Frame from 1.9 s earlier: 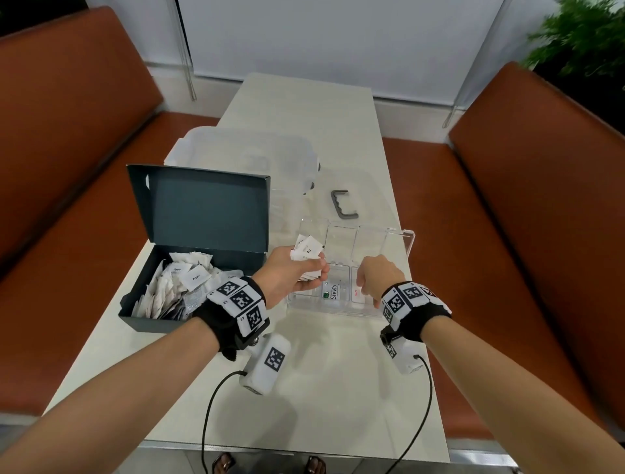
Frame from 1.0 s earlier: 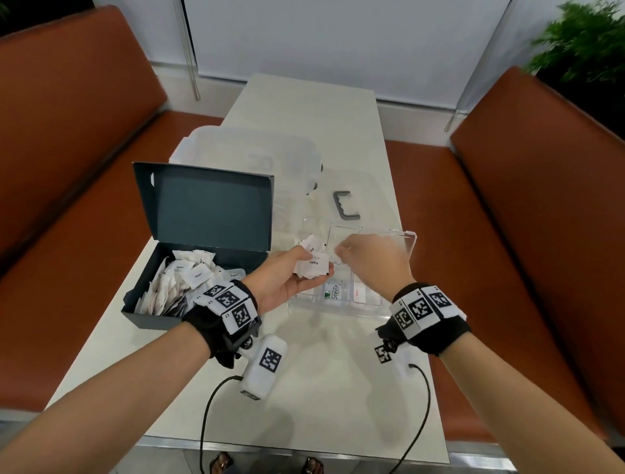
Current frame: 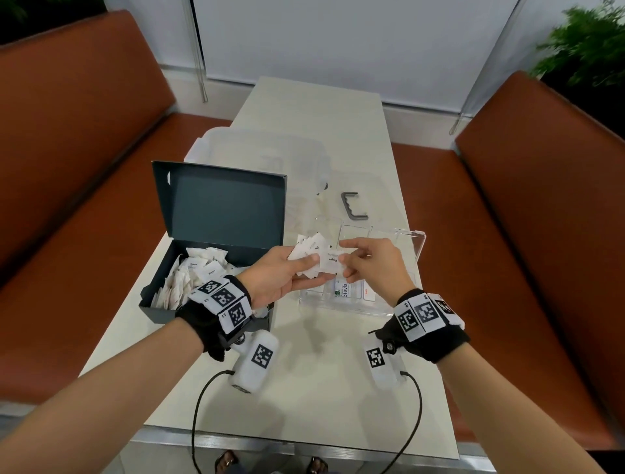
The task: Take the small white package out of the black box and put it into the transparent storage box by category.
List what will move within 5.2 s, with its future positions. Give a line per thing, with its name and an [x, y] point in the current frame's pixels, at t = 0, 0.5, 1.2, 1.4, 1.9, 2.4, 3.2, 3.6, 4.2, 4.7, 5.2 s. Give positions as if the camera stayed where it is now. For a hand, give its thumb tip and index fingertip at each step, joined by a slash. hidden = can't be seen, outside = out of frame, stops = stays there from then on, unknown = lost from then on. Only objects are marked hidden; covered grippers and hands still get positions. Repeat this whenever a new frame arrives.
bunch of small white packets: [311, 254] [305, 258] [308, 252] [309, 253] [311, 250] [293, 238] [273, 246] [273, 245] [273, 246] [292, 248] [306, 259]
small white packet with dark print: [333, 259] [332, 257] [324, 262] [326, 264] [326, 266] [327, 266] hidden hidden hidden [313, 293] [313, 293]
left hand: [317, 255]/[329, 257] [301, 254]/[316, 257] [311, 247]/[320, 251] [317, 259]/[321, 253] [322, 260]/[321, 250] [301, 248]/[302, 239] [282, 256]/[285, 247] [281, 254]/[284, 246] [282, 250]/[286, 247] [289, 247]/[299, 249] [300, 250]/[312, 255]
right hand: [341, 256]/[339, 245] [344, 256]/[344, 256] [335, 265]/[332, 268] [335, 265]/[332, 270] [334, 263]/[334, 263] [340, 268]/[341, 272] [324, 278]/[324, 273] [317, 280]/[320, 273] [309, 280]/[324, 271] [339, 297]/[338, 287] [345, 301]/[340, 298]

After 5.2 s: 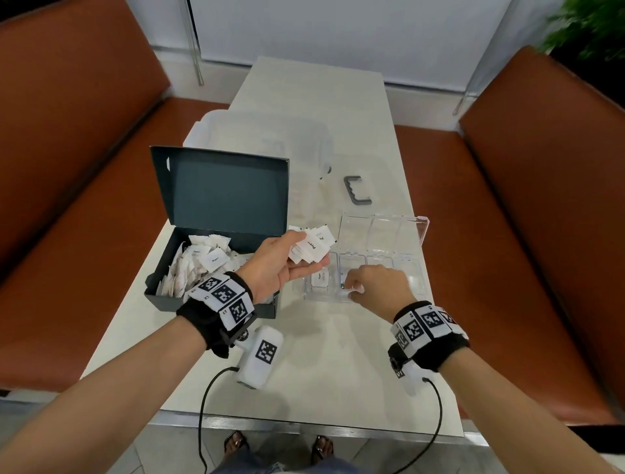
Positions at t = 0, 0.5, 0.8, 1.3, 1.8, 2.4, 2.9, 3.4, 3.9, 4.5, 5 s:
bunch of small white packets: [311, 244] [316, 240] [315, 240] [315, 237] [308, 241] [311, 246] [313, 246] [312, 250] [298, 240] [304, 246] [287, 241]
small white packet with dark print: hidden hidden [349, 235] [350, 243] [353, 254] [339, 258] [337, 261] [333, 263] [340, 244] [326, 257] [331, 263]
left hand: [305, 235]/[317, 240] [329, 249]/[330, 244] [324, 239]/[327, 237] [323, 238]/[324, 235] [319, 243]/[319, 240] [327, 254]/[330, 247] [329, 257]/[333, 251] [325, 259]/[323, 251] [317, 251]/[315, 244] [320, 260]/[320, 252] [304, 254]/[304, 254]
right hand: [350, 286]/[345, 283] [329, 253]/[340, 236] [349, 237]/[347, 220] [363, 239]/[364, 230] [349, 231]/[337, 240] [330, 245]/[339, 234] [339, 251]/[342, 237] [335, 247]/[334, 237] [350, 237]/[350, 231] [326, 249]/[325, 238] [341, 258]/[340, 259]

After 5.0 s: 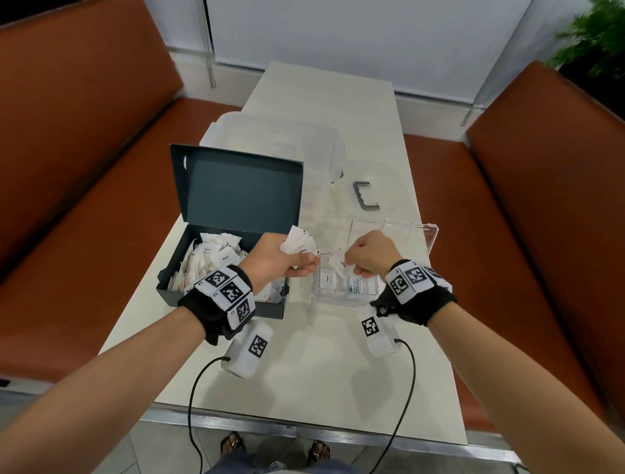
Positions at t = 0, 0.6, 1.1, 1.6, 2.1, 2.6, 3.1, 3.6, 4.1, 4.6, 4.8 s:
bunch of small white packets: [299, 242] [282, 244] [288, 242] [290, 244] [297, 248] [328, 245] [337, 252] [338, 256] [330, 253] [329, 256] [331, 261]
small white packet with dark print: [341, 266] [330, 281] stops
left hand: [316, 256]/[315, 256] [297, 256]/[298, 256] [305, 256]/[305, 255] [307, 258]/[308, 257] [296, 226]/[311, 248] [326, 253]/[339, 251] [339, 245]/[350, 253] [331, 241]/[346, 253] [328, 256]/[332, 253] [331, 249]/[331, 247] [332, 254]/[331, 259]
right hand: [350, 261]/[349, 263] [330, 274]/[336, 269] [333, 282]/[329, 275] [325, 280]/[326, 271] [333, 241]/[333, 243] [352, 241]/[354, 236] [353, 251]/[353, 248] [353, 255]/[354, 253] [376, 249]/[376, 247] [347, 258]/[348, 257] [345, 255]/[345, 253]

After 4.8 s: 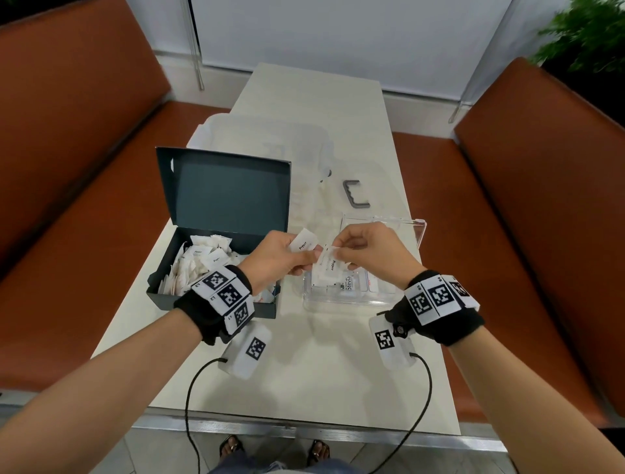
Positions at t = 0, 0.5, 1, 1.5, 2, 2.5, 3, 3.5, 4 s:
bunch of small white packets: [320, 259] [330, 244] [319, 262] [324, 247] [313, 254] [313, 260] [315, 256] [314, 252] [326, 259]
left hand: [321, 251]/[321, 256] [304, 249]/[312, 244] [320, 245]/[321, 226] [321, 225]/[320, 239] [313, 227]/[333, 258] [318, 231]/[332, 256] [325, 225]/[336, 260] [316, 257]/[319, 254] [314, 252]/[307, 252]
right hand: [334, 252]/[334, 250] [349, 240]/[345, 235] [335, 250]/[327, 243] [334, 244]/[328, 232] [323, 246]/[313, 236] [302, 276]/[306, 255] [324, 242]/[318, 239] [327, 242]/[321, 238] [340, 254]/[344, 244]

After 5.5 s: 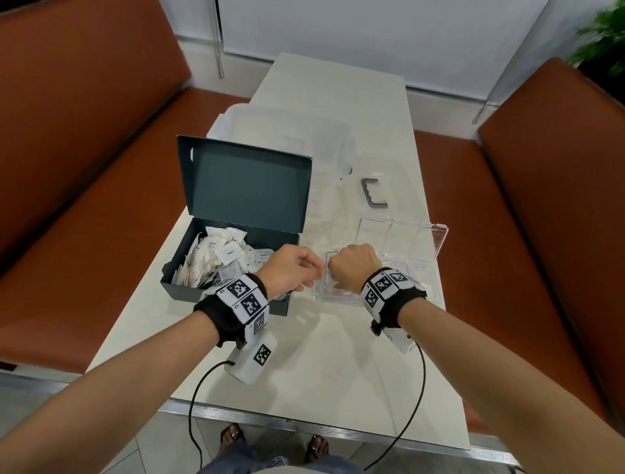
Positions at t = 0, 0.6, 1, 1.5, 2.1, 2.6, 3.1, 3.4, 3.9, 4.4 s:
handful of small white packets: hidden hidden hidden hidden hidden [229, 225] [223, 224] [209, 245] [201, 241] [207, 246]
left hand: [319, 273]/[322, 270] [278, 221]/[281, 222] [227, 278]/[236, 252] [248, 290]/[247, 256] [221, 243]/[222, 242] [234, 228]/[232, 216] [235, 228]/[244, 232] [209, 253]/[221, 244] [201, 203]/[216, 233] [218, 244]/[219, 233]
right hand: [332, 280]/[342, 274] [332, 197]/[327, 202] [261, 276]/[257, 260] [241, 279]/[255, 266] [258, 256]/[262, 239] [231, 220]/[234, 210] [231, 232]/[228, 222] [245, 275]/[256, 253] [254, 293]/[260, 273] [258, 283]/[260, 273]

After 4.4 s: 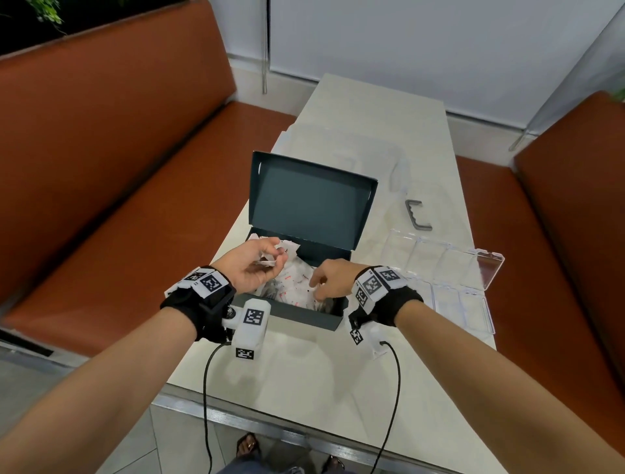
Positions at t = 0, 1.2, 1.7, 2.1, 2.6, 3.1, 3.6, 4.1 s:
handful of small white packets: [268, 256] [320, 252] [364, 251] [405, 257] [375, 255] [355, 259] [345, 258] [344, 256]
small white packet with dark print: hidden hidden [390, 258] [440, 270] [421, 275] [387, 296] [388, 296] [384, 300]
left hand: [278, 254]/[279, 244] [322, 230]/[334, 246] [379, 250]/[377, 247] [423, 261]/[418, 253] [390, 255]/[386, 249] [368, 259]/[366, 253] [358, 258]/[353, 252] [359, 256]/[352, 250]
right hand: [313, 296]/[312, 286] [333, 246]/[334, 246] [396, 261]/[392, 261] [442, 268]/[441, 262] [419, 281]/[421, 282] [386, 292]/[391, 287] [388, 299]/[385, 288] [389, 296]/[390, 290]

